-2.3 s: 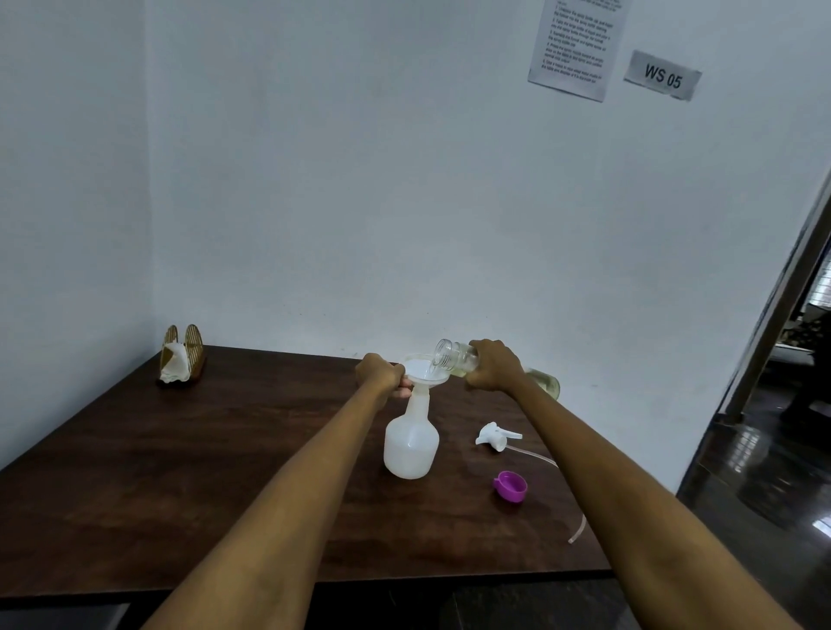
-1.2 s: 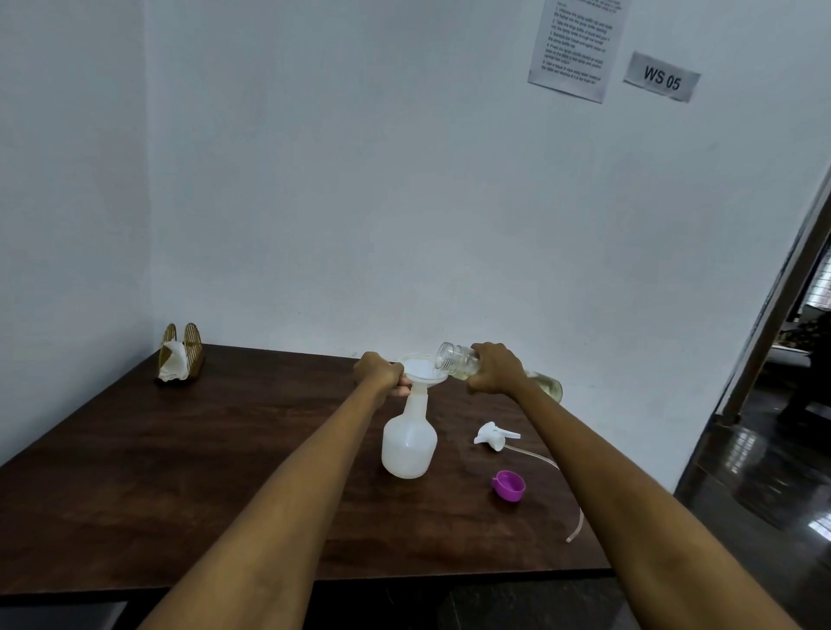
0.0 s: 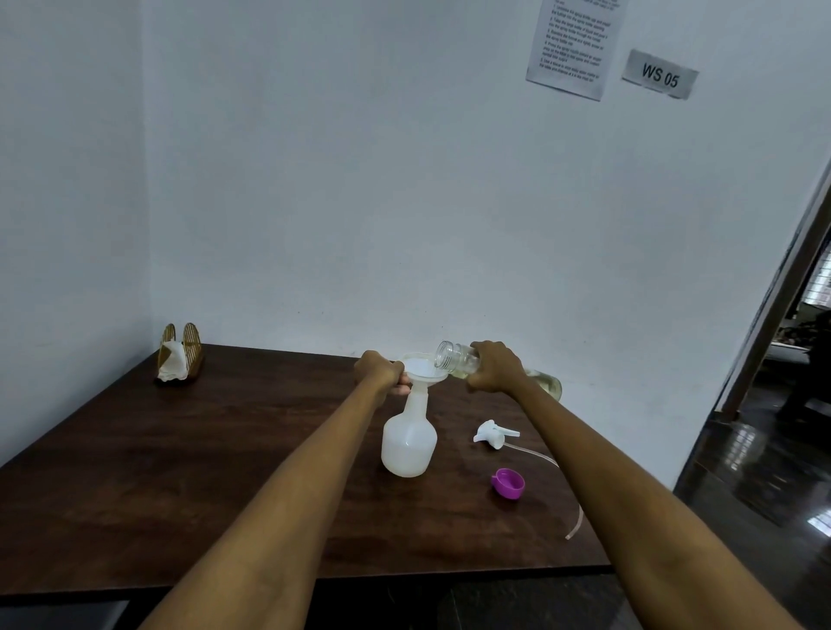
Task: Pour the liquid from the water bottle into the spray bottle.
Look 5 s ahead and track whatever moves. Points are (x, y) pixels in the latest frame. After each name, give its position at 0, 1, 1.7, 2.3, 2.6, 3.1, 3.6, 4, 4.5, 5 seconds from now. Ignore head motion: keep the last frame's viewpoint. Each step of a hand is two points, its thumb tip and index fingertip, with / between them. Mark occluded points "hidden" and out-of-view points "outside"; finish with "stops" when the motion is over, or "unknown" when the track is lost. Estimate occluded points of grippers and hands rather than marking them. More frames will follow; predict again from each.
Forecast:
right hand: (473, 382)/(480, 370) (475, 380)/(481, 366) (469, 360)/(476, 350) (472, 377)/(480, 360) (473, 376)/(479, 361) (471, 377)/(477, 359) (472, 378)/(479, 362) (474, 381)/(480, 364) stops

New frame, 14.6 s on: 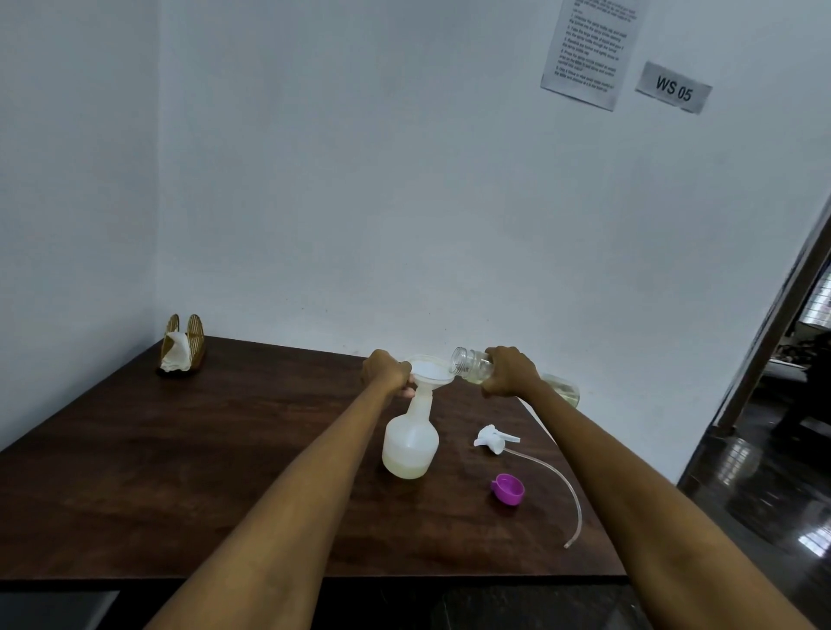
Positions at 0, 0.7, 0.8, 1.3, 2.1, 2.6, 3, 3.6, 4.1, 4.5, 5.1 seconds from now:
clear water bottle: (514, 377) (499, 383) (500, 382) (495, 385) (494, 382) (493, 385) (498, 378) (502, 372) stops
right hand: (488, 389)/(489, 370) (468, 388)/(477, 376) (474, 388)/(481, 374) (469, 390)/(475, 375) (467, 382)/(472, 369) (469, 386)/(473, 375) (468, 385)/(480, 372) (476, 386)/(484, 371) stops

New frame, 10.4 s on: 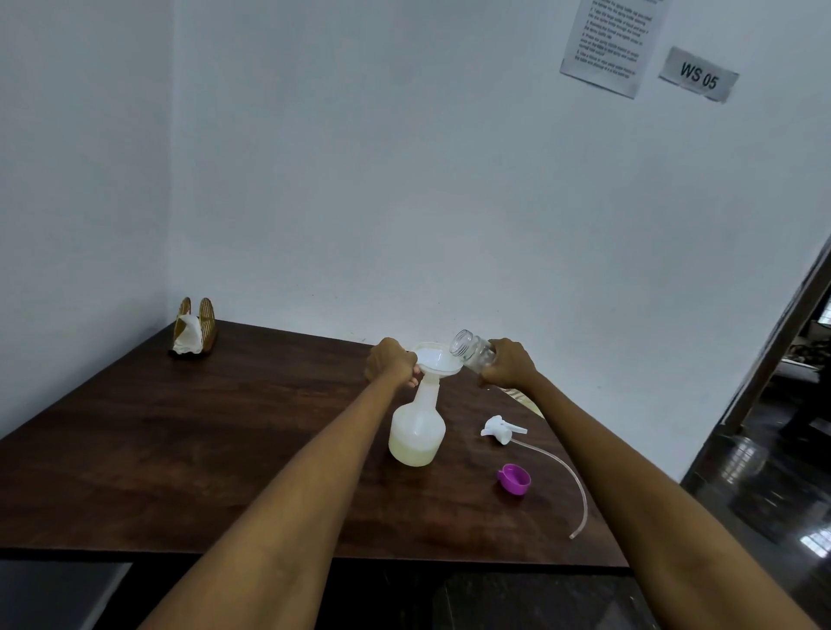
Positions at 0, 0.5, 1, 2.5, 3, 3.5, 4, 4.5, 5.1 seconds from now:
clear water bottle: (506, 372) (513, 364) (515, 363) (518, 361) (516, 366) (508, 391) (500, 401) stops
right hand: (479, 384)/(488, 369) (488, 375)/(495, 360) (489, 373)/(492, 355) (492, 369)/(494, 352) (490, 376)/(497, 362) (483, 384)/(490, 374) (485, 393)/(489, 381) (485, 401)/(490, 389) (480, 399)/(485, 388)

